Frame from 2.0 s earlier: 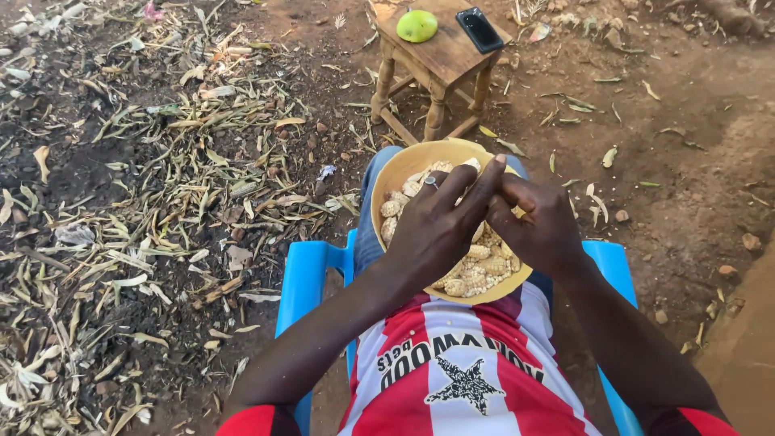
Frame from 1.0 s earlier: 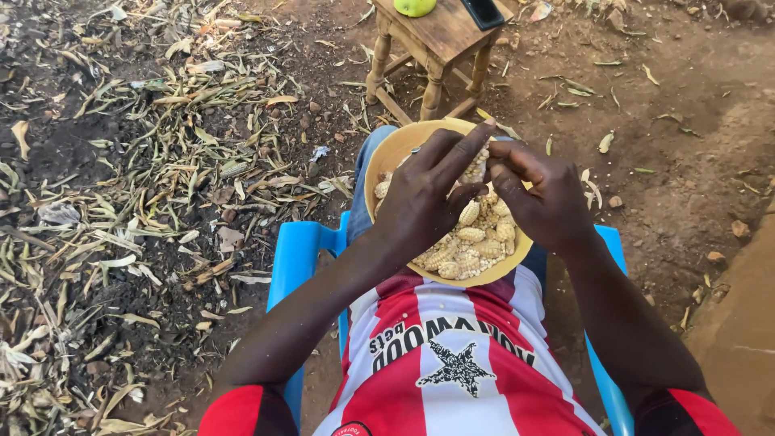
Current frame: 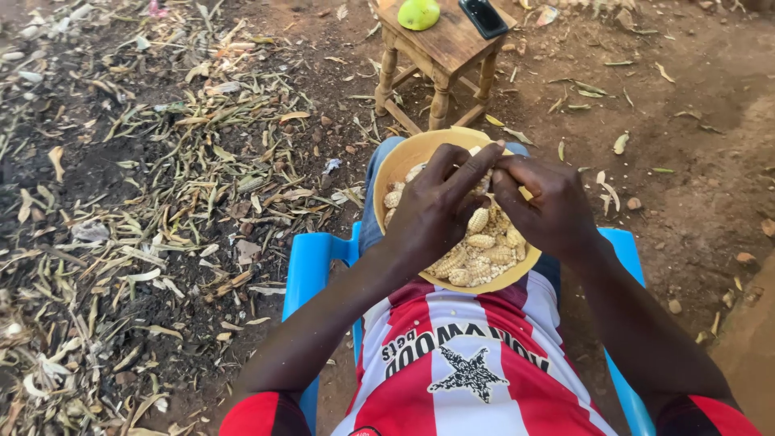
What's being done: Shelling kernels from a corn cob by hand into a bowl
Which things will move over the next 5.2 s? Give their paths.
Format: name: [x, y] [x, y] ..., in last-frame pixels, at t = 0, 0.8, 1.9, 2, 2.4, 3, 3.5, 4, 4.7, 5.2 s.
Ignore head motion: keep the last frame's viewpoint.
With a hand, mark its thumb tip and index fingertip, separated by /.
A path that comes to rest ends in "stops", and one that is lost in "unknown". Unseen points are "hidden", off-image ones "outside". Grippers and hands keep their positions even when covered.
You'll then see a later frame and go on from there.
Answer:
small white corn cob piece: [483, 179] [483, 175] [494, 180] [492, 174] [468, 162] [485, 163] [489, 169] [489, 171] [486, 169] [484, 167]
left hand: [485, 197]/[498, 148] [493, 193]/[495, 140] [484, 185]/[505, 148] [492, 186]/[501, 148] [487, 181]/[469, 123] [494, 191]/[488, 125] [496, 194]/[496, 138] [495, 190]/[497, 140] [491, 190]/[492, 138] [487, 187]/[483, 130]
right hand: [496, 174]/[491, 177] [507, 173]/[492, 160] [508, 164]/[528, 193] [514, 164]/[507, 167] [488, 181]/[483, 153] [520, 168]/[494, 154] [498, 179]/[485, 161] [505, 168]/[489, 161] [504, 174]/[486, 156] [499, 175]/[489, 147]

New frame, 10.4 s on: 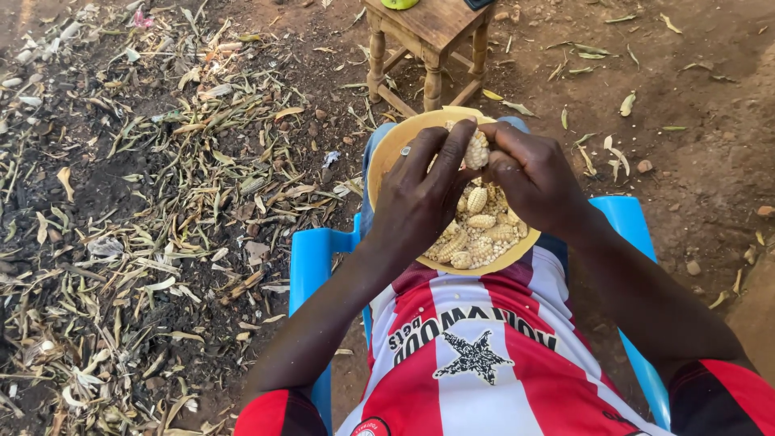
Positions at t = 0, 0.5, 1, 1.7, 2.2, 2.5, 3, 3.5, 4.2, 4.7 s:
left hand: [476, 169]/[470, 119] [470, 168]/[470, 125] [475, 169]/[471, 125] [468, 166]/[471, 124] [471, 167]/[477, 131] [468, 162]/[467, 117] [468, 161]/[454, 117] [474, 171]/[470, 132] [474, 167]/[460, 124] [476, 170]/[459, 129]
right hand: [491, 150]/[470, 140] [491, 151]/[465, 138] [489, 150]/[465, 134] [485, 151]/[461, 141] [490, 149]/[463, 148] [492, 145]/[467, 130] [474, 158]/[459, 120] [479, 161]/[467, 146] [480, 158]/[462, 122] [479, 162]/[463, 138]

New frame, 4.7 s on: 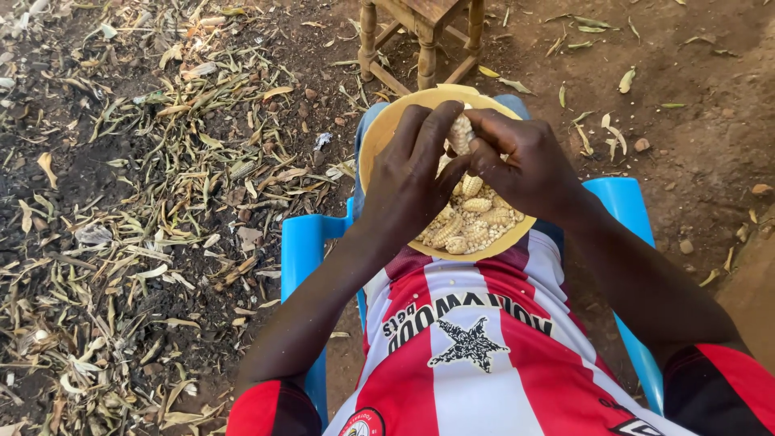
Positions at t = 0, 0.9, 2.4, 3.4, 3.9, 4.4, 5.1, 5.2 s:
small white corn cob piece: [460, 133] [459, 133] [467, 139] [478, 103] [469, 128] [463, 129] stops
left hand: [473, 152]/[455, 108] [473, 152]/[457, 99] [460, 145]/[471, 125] [469, 152]/[471, 105] [469, 151]/[466, 98] stops
right hand: [477, 143]/[459, 118] [478, 138]/[462, 123] [475, 129]/[446, 107] [486, 136]/[484, 67] [483, 138]/[466, 103] [471, 140]/[463, 124] [468, 147]/[466, 131] [466, 151]/[470, 133]

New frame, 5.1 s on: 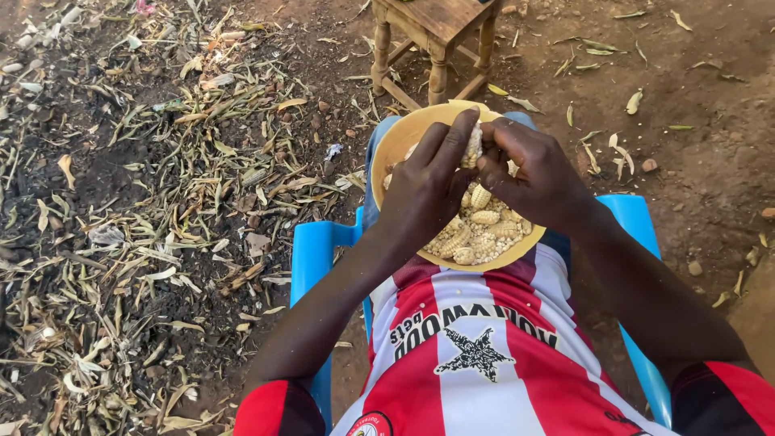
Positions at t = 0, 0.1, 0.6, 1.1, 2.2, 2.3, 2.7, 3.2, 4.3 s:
left hand: [471, 168]/[476, 108] [470, 170]/[477, 113] [474, 165]/[465, 103] [471, 171]/[465, 108] [473, 172]/[483, 117] [470, 169]/[482, 115] [467, 163]/[484, 115] [472, 155]/[452, 125] [496, 173]/[466, 99]
right hand: [477, 160]/[476, 146] [476, 164]/[479, 148] [487, 144]/[472, 150] [479, 162]/[470, 147] [486, 150]/[484, 157] [485, 151]/[485, 156] [487, 152]/[482, 152] [482, 146]/[483, 116] [503, 151]/[495, 123]

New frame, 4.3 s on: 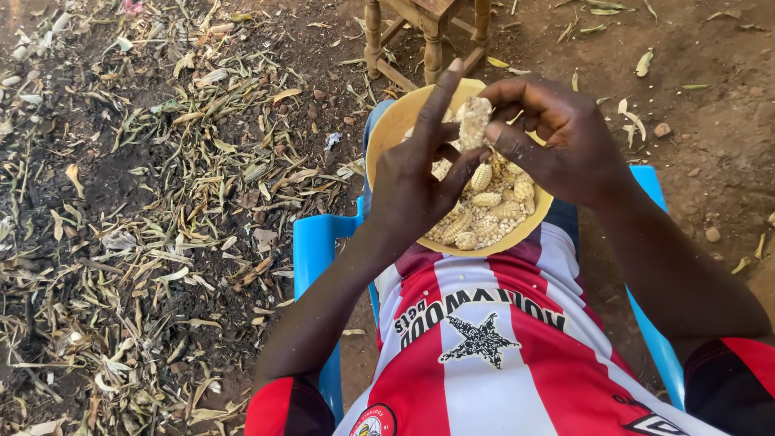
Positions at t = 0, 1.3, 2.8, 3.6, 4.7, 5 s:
small white corn cob piece: [475, 122] [460, 126] [476, 120] [448, 142] [461, 139] [461, 138]
left hand: [487, 154]/[446, 77] [476, 156]/[452, 104] [470, 149]/[452, 124] [448, 141]/[435, 162] [444, 121]/[433, 168] [456, 126]/[433, 167]
right hand: [493, 129]/[482, 100] [483, 131]/[461, 97] [492, 125]/[486, 102] [483, 136]/[471, 132] [476, 124]/[448, 122] [467, 128]/[448, 132]

